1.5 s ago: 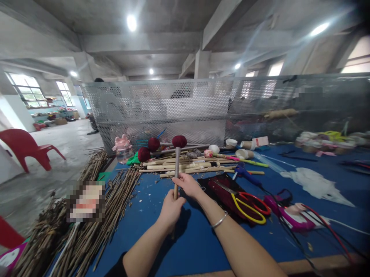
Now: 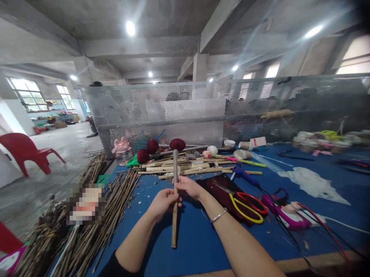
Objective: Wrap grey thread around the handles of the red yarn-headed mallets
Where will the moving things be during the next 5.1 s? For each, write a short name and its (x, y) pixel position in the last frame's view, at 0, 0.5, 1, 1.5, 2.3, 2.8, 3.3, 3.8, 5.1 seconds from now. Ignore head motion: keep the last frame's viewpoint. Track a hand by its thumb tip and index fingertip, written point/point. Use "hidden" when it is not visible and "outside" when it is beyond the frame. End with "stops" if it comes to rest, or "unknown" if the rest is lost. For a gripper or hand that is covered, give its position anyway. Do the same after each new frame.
red yarn-headed wooden mallet: (176, 187) (176, 188) (175, 190) (174, 189) (176, 190) (176, 190) (173, 184) (169, 178) (170, 180)
left hand: (181, 194)/(178, 195) (182, 193)/(177, 196) (181, 192)/(176, 196) (181, 195)/(176, 196) (182, 196)/(179, 199) (182, 194)/(177, 198) (179, 189)/(176, 188) (169, 184)/(172, 183) (172, 185)/(171, 186)

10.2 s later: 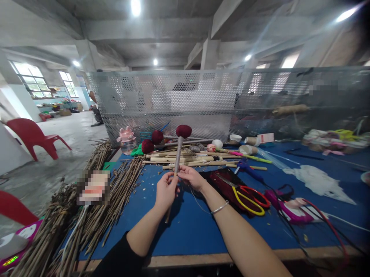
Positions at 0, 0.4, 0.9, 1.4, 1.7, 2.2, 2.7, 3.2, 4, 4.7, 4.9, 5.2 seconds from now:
red yarn-headed wooden mallet: (176, 168) (176, 169) (176, 175) (177, 185) (179, 182) (178, 182) (180, 182) (181, 180) (180, 183) (176, 179) (176, 178) (175, 181)
grey thread: (195, 200) (195, 200) (199, 179) hidden hidden hidden hidden hidden hidden hidden (183, 186) (184, 187)
left hand: (179, 176)/(177, 175) (180, 177)/(175, 176) (176, 180)/(176, 185) (183, 188)/(179, 191) (184, 189)/(178, 189) (182, 177)/(177, 183) (187, 192)/(178, 195) (190, 188)/(186, 194) (184, 190)/(181, 192) (175, 179)/(177, 185) (175, 178)/(177, 184) (180, 179)/(178, 184)
right hand: (177, 174)/(174, 172) (175, 175)/(174, 173) (173, 176)/(174, 178) (174, 180)/(177, 182) (175, 180)/(178, 183) (175, 182)/(180, 185) (175, 179)/(178, 183) (177, 177)/(179, 181) (180, 184)/(181, 183) (177, 182)/(180, 183) (177, 178)/(183, 182) (177, 179)/(182, 182)

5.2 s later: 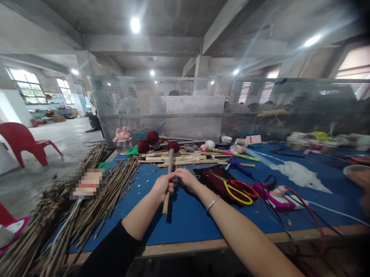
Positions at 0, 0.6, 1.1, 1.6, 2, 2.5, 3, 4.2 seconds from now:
left hand: (174, 173)/(172, 177) (178, 173)/(177, 178) (181, 179)/(178, 183) (181, 179)/(179, 183) (177, 177)/(175, 181) (178, 173)/(174, 176) (177, 172)/(179, 178) (181, 180)/(177, 184)

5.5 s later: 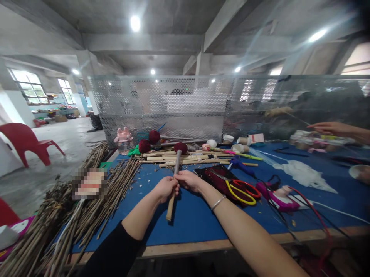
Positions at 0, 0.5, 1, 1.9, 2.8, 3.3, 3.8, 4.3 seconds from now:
red yarn-headed wooden mallet: (176, 177) (151, 152) (153, 153) (155, 155) (156, 156) (167, 157) (175, 154) (174, 158)
grey thread: hidden (187, 151) (185, 152) (187, 147) (193, 102) (179, 175) (196, 169) (213, 164)
left hand: (181, 178)/(178, 184) (154, 157)/(157, 162) (155, 158)/(159, 162) (157, 158)/(161, 163) (158, 159)/(161, 164) (168, 160)/(170, 163) (170, 154)/(175, 162) (178, 164)/(172, 168)
right hand: (173, 175)/(177, 179) (208, 145)/(206, 147) (199, 151)/(199, 152) (190, 146)/(189, 148) (192, 69)/(191, 73) (182, 148)/(180, 151) unknown

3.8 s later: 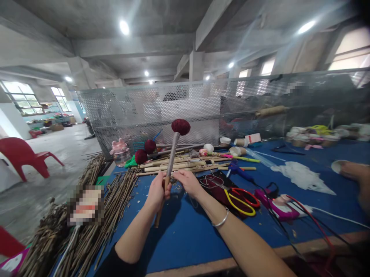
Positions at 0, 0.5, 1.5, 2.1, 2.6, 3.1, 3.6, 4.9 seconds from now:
red yarn-headed wooden mallet: (169, 170) (169, 174) (171, 175) (170, 175) (168, 173) (172, 174) (171, 175) (174, 177)
grey thread: (191, 185) (208, 178) (207, 177) (205, 178) stops
left hand: (165, 171)/(170, 178) (173, 182)/(168, 185) (173, 183)/(172, 185) (169, 183)/(171, 191) (173, 185)/(170, 190) (175, 188)/(172, 188) (175, 188)/(170, 187) (170, 188)/(170, 192)

